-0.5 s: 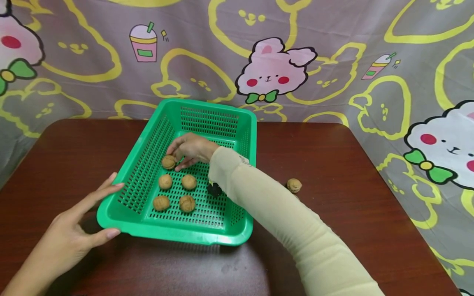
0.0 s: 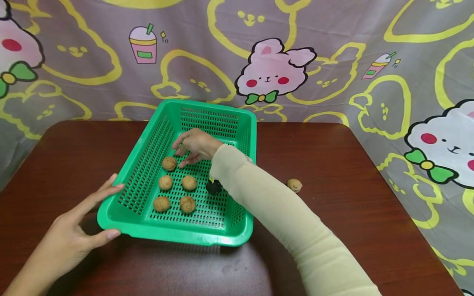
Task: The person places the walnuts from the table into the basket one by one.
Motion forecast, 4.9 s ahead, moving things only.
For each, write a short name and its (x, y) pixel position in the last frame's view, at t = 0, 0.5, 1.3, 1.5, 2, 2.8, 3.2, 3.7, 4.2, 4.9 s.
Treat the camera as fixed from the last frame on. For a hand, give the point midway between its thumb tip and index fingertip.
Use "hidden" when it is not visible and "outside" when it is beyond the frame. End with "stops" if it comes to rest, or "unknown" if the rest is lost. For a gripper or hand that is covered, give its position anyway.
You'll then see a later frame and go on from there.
brown walnut: (295, 185) (295, 185) (295, 185) (295, 185) (295, 185) (292, 179) (283, 155) (226, 124) (181, 128) (189, 151)
right hand: (175, 150) (193, 122) (287, 155) (298, 171) (296, 183) (291, 178) (280, 153) (223, 121) (178, 124) (185, 148)

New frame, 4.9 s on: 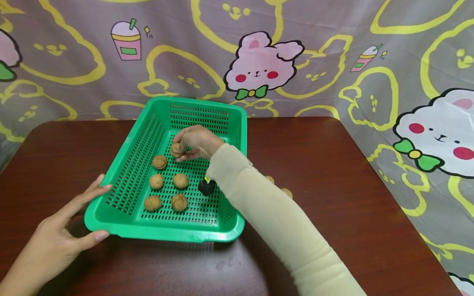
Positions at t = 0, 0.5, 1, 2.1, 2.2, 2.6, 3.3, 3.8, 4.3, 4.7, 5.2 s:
brown walnut: (178, 150) (181, 158) (182, 159) stops
oval ridged walnut: (287, 194) (287, 194) (287, 194) (287, 194) (287, 194) (287, 194) (285, 196) (285, 196) (283, 175) (246, 142) (186, 116)
right hand: (175, 146) (177, 155) (177, 151) (198, 123) (223, 130) (278, 170) (284, 193) (282, 195) (282, 175) (244, 140) (186, 113)

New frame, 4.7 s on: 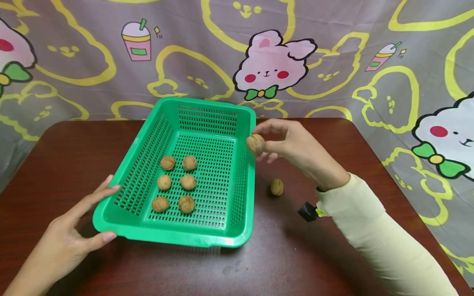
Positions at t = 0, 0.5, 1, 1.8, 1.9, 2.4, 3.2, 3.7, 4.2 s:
oval ridged walnut: (256, 144) (195, 117) (174, 120) (175, 142) (175, 143) (176, 146) stops
right hand: (253, 142) (195, 114) (173, 117) (174, 137) (175, 138) (174, 141) (190, 111) (246, 131) (276, 172)

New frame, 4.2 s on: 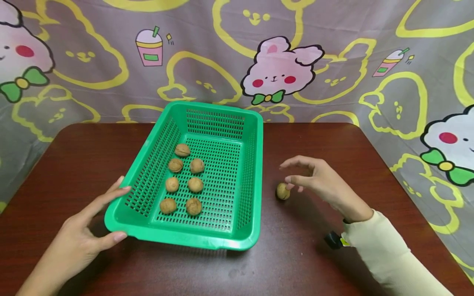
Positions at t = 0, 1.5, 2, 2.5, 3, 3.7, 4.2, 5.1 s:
tan walnut: (283, 192) (283, 189) (278, 161) (228, 129) (189, 116) (194, 135) (200, 149) (202, 151)
right hand: (283, 175) (281, 190) (274, 159) (224, 126) (186, 112) (192, 132) (196, 143) (199, 139)

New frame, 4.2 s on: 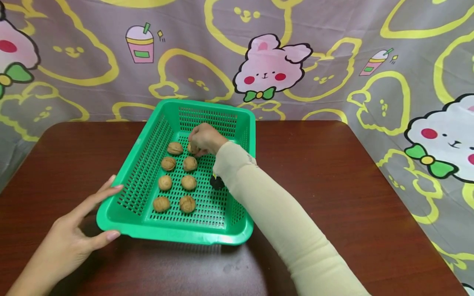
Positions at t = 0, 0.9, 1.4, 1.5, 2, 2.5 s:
left hand: (119, 211) (118, 211) (118, 211) (117, 210) (116, 211) (110, 220)
right hand: (188, 141) (192, 136) (206, 128) (212, 132) (268, 164) (304, 188)

